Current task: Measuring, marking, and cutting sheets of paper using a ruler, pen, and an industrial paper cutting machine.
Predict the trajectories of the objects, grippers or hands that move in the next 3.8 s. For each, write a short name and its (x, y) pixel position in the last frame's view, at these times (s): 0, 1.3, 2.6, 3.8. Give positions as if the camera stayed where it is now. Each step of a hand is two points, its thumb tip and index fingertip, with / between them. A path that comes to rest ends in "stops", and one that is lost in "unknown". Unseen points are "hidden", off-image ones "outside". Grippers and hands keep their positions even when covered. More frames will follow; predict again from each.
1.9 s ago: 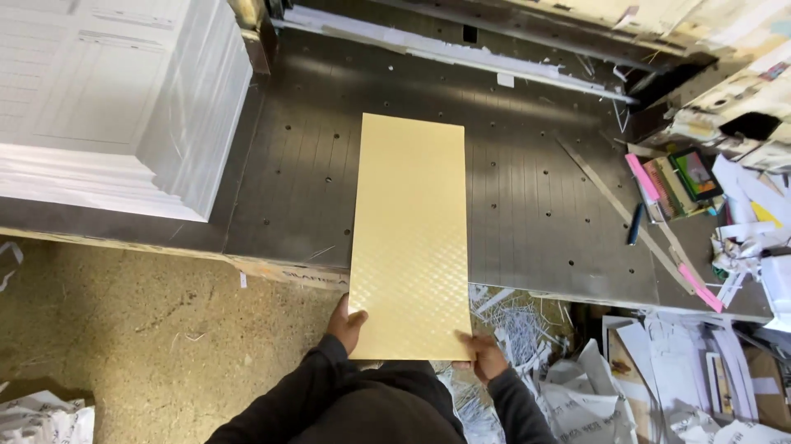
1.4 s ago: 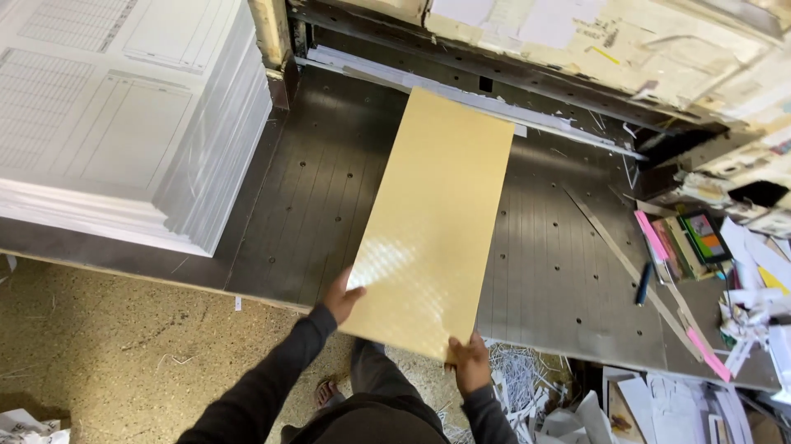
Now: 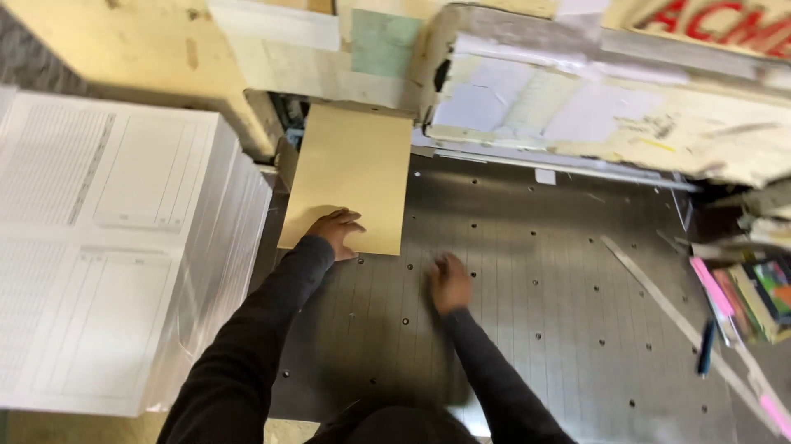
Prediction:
large gold paper stack: (350, 173) (350, 171) (348, 191) (348, 189)
left hand: (354, 254)/(362, 230) (359, 267)/(361, 234) (353, 289)/(358, 255) (349, 285)/(358, 262)
right hand: (432, 266)/(439, 259) (552, 414)/(547, 408) (556, 409)/(550, 403) (542, 409)/(540, 404)

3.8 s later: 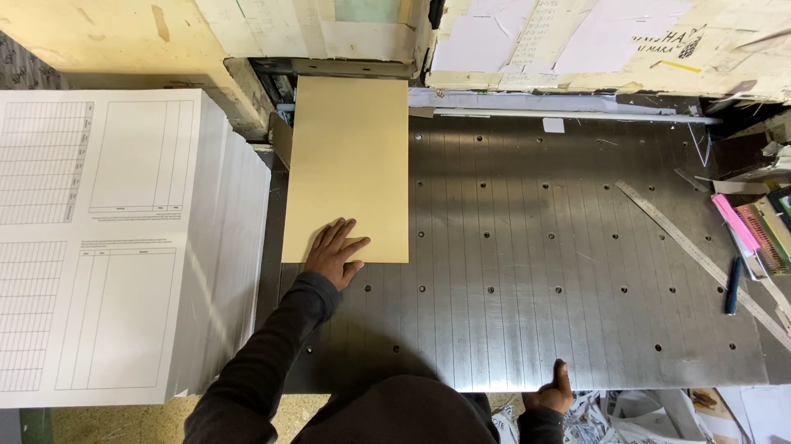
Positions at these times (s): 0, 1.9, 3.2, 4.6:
large gold paper stack: (349, 165) (345, 181) (345, 181) (347, 187)
left hand: (361, 263)/(367, 239) (372, 313)/(360, 310) (346, 365)/(352, 380) (340, 233)/(305, 211)
right hand: (566, 365)/(563, 360) (645, 388)/(621, 377) (687, 356)/(669, 375) (617, 284)/(642, 315)

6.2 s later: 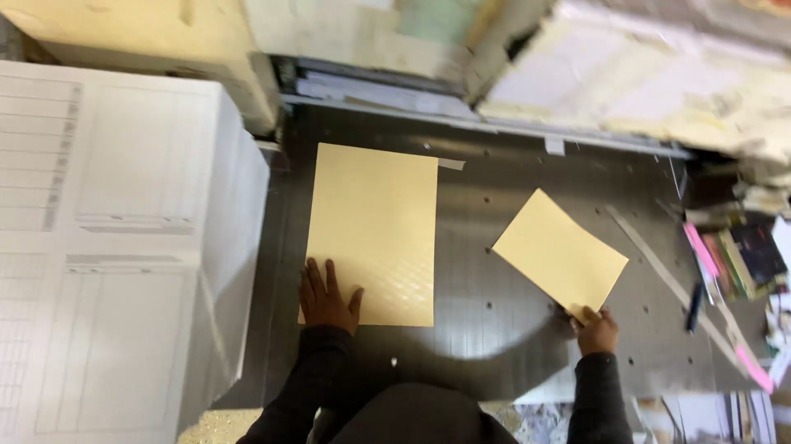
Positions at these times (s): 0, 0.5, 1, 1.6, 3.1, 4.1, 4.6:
large gold paper stack: (373, 234) (451, 312) (484, 305) (366, 137) (369, 134) (372, 140) (377, 136)
small gold paper stack: (560, 254) (636, 318) (636, 318) (636, 318) (636, 318) (636, 318) (644, 317)
left hand: (363, 290)/(328, 262) (420, 381)/(406, 340) (407, 345)/(402, 322) (345, 221)/(311, 200) (362, 180)/(376, 172) (359, 175)/(371, 166) (362, 168)/(370, 171)
right hand: (571, 316)/(586, 305) (514, 397)/(504, 402) (519, 396)/(514, 383) (421, 187)/(424, 186) (664, 389)/(681, 410) (637, 400)/(652, 395) (639, 372)/(646, 393)

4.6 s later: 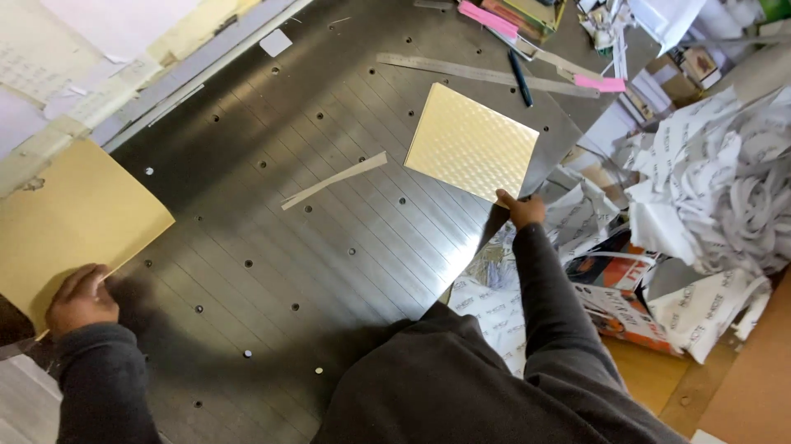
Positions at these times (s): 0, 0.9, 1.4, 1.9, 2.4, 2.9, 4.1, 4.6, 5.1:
large gold paper stack: (72, 234) (233, 277) (315, 272) (284, 260) (254, 267) (259, 339) (267, 330) stops
small gold paper stack: (471, 144) (440, 166) (465, 163) (465, 163) (465, 163) (465, 163) (453, 163) stops
steel ruler: (487, 75) (487, 75) (487, 75) (487, 75) (487, 75) (481, 84) (488, 166) (495, 191) (492, 199)
left hand: (95, 279)/(108, 271) (339, 288)/(328, 275) (334, 277)/(301, 279) (204, 342)/(171, 346) (211, 340)/(178, 348) (210, 368)/(160, 408) (431, 162)/(401, 144) (427, 156)/(409, 142) (437, 157)/(414, 141)
right hand: (498, 194)/(517, 201) (489, 132)/(495, 123) (389, 228)/(379, 220) (392, 206)/(386, 192) (373, 214)/(372, 197) (567, 97)/(558, 82) (578, 184)/(590, 193) (564, 203)/(575, 206) (556, 218)/(561, 218)

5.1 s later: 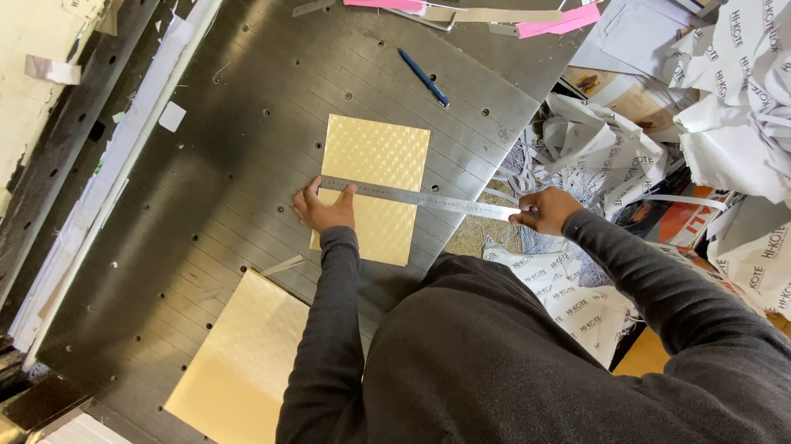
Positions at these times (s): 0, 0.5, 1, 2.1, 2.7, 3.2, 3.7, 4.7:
large gold paper stack: (241, 368) (241, 368) (241, 368) (241, 368) (241, 368) (241, 368) (277, 393) (256, 346)
small gold paper stack: (372, 189) (372, 189) (376, 200) (355, 193) (302, 305) (286, 335) (312, 363) (310, 384)
steel ruler: (445, 203) (442, 202) (447, 135) (443, 122) stops
thin paper offcut strip: (282, 265) (282, 265) (282, 265) (282, 265) (282, 265) hidden hidden (426, 294)
left hand: (354, 186)/(319, 180) (354, 186)/(319, 181) (367, 200)/(330, 175) (309, 228)/(297, 219) (306, 357)/(305, 359) (305, 406)/(320, 396) (327, 436)/(346, 429) outside/(267, 430)
right hand: (511, 219)/(522, 215) (511, 218)/(524, 214) (512, 171)/(532, 174) (388, 186)/(390, 174) (276, 276)/(263, 261) (242, 317)/(221, 296) (277, 347)/(273, 328) (309, 335)/(311, 322)

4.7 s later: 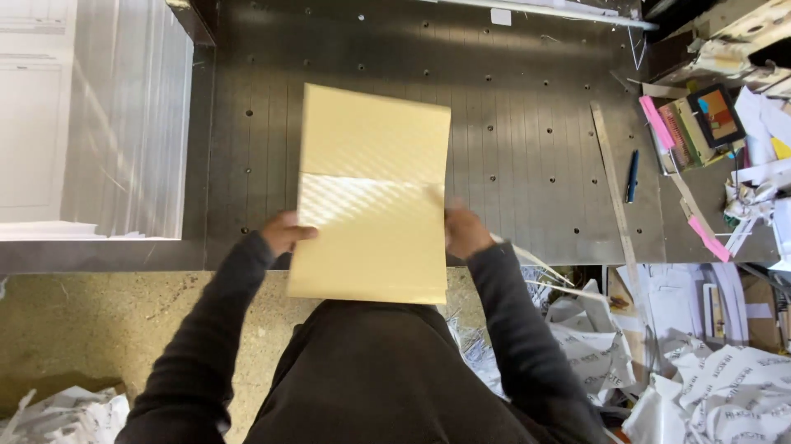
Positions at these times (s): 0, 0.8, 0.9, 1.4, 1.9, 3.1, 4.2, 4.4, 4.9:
large gold paper stack: (373, 173) (391, 128) (385, 151) (399, 114) (411, 87) (403, 97) (404, 148) (400, 143) (400, 138)
small gold paper stack: (368, 238) (379, 167) (373, 168) (384, 157) (390, 143) (393, 144) (458, 153) (451, 153) (446, 148)
steel ruler: (620, 216) (620, 216) (620, 216) (620, 216) (620, 216) (620, 216) (620, 216) (620, 216) (618, 195)
left hand: (320, 235)/(320, 224) (335, 151)/(319, 124) (340, 146)/(324, 125) (344, 152)/(322, 129) (349, 126)/(332, 113) (352, 138)/(340, 136) (363, 163)/(368, 138) (361, 165)/(365, 137) (359, 154)/(361, 133)
right hand: (448, 206)/(431, 205) (431, 169)/(450, 137) (431, 166)/(448, 130) (423, 154)/(437, 144) (430, 138)/(444, 127) (441, 150)/(444, 151) (397, 195)/(392, 203) (457, 211)/(459, 205) (639, 240)/(652, 258)

